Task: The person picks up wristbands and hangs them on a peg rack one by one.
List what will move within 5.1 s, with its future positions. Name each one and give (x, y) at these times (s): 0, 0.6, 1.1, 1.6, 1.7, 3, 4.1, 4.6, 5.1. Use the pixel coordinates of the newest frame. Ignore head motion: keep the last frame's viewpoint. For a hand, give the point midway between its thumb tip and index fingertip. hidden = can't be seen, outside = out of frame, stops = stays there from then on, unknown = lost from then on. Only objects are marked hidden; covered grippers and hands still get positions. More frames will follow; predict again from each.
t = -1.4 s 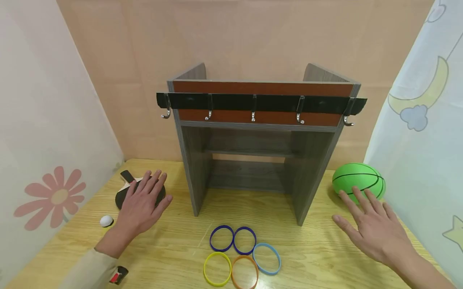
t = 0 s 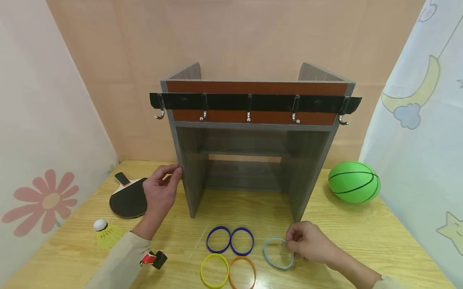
light blue wristband: (279, 254) (265, 199) (224, 166) (182, 143) (173, 132) (168, 133) stops
right hand: (292, 250) (285, 209) (243, 176) (201, 151) (192, 144) (204, 154) (250, 229) (256, 240) (253, 241)

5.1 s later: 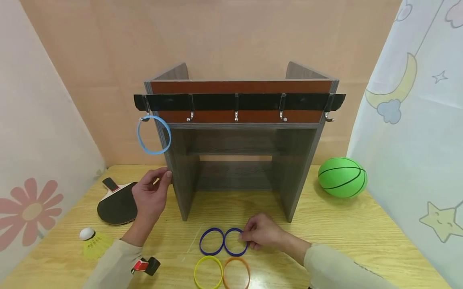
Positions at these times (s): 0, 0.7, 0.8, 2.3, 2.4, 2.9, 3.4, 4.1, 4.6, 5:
dark blue wristband: (236, 242) (240, 240) (242, 238) (228, 178) (222, 175) (201, 160) (194, 135) stops
right hand: (246, 241) (253, 238) (256, 237) (248, 189) (242, 186) (223, 170) (215, 148) (214, 148) (230, 171) (241, 202)

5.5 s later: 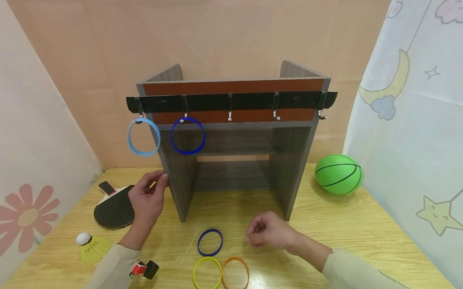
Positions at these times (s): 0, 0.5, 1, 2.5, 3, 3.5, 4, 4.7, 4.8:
orange wristband: (235, 274) (235, 274) (235, 274) (243, 271) (251, 265) (251, 236) (245, 198) (239, 151) (237, 149)
right hand: (251, 244) (249, 261) (245, 266) (255, 265) (265, 256) (269, 230) (266, 201) (261, 160) (260, 156)

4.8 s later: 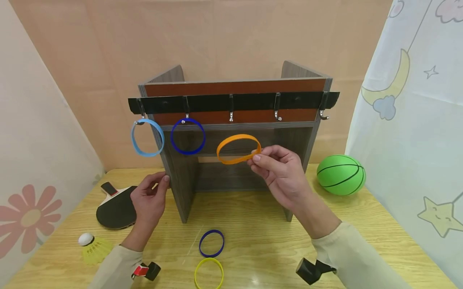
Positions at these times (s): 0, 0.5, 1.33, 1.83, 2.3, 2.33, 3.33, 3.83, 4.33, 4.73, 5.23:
orange wristband: (239, 149) (239, 129) (233, 133) stops
dark blue wristband: (212, 243) (212, 243) (212, 243) (212, 243) (212, 243) (212, 243) (212, 243) (212, 244) (213, 244) (215, 245) (222, 246)
right hand: (262, 157) (259, 142) (255, 148) (250, 177) (241, 206) (241, 208) (228, 240) (224, 244) (225, 244) (227, 242) (235, 245)

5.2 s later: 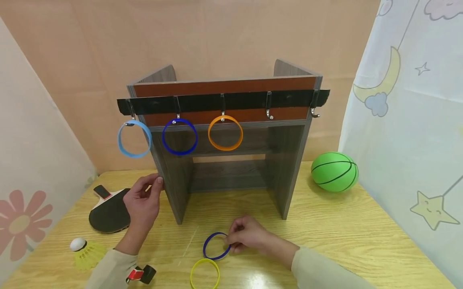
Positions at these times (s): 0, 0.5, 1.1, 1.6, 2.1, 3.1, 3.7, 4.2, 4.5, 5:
dark blue wristband: (217, 246) (235, 243) (245, 210) (257, 171) (271, 133) (267, 132) stops
right hand: (231, 244) (251, 244) (267, 216) (281, 181) (292, 151) (280, 152) (256, 194) (234, 236) (226, 258) (222, 264)

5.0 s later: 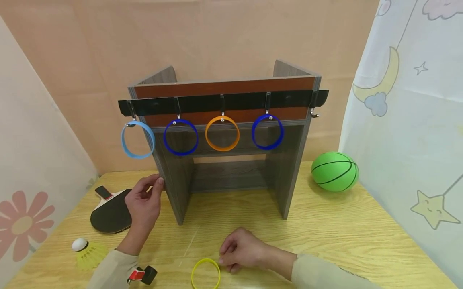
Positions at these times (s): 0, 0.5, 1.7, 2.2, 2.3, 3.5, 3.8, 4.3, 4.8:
yellow wristband: (205, 275) (206, 275) (214, 270) (229, 268) (234, 266) (269, 183) (285, 159) (311, 129) (311, 128)
right hand: (222, 264) (219, 267) (227, 266) (244, 266) (249, 264) (292, 193) (307, 172) (326, 148) (326, 146)

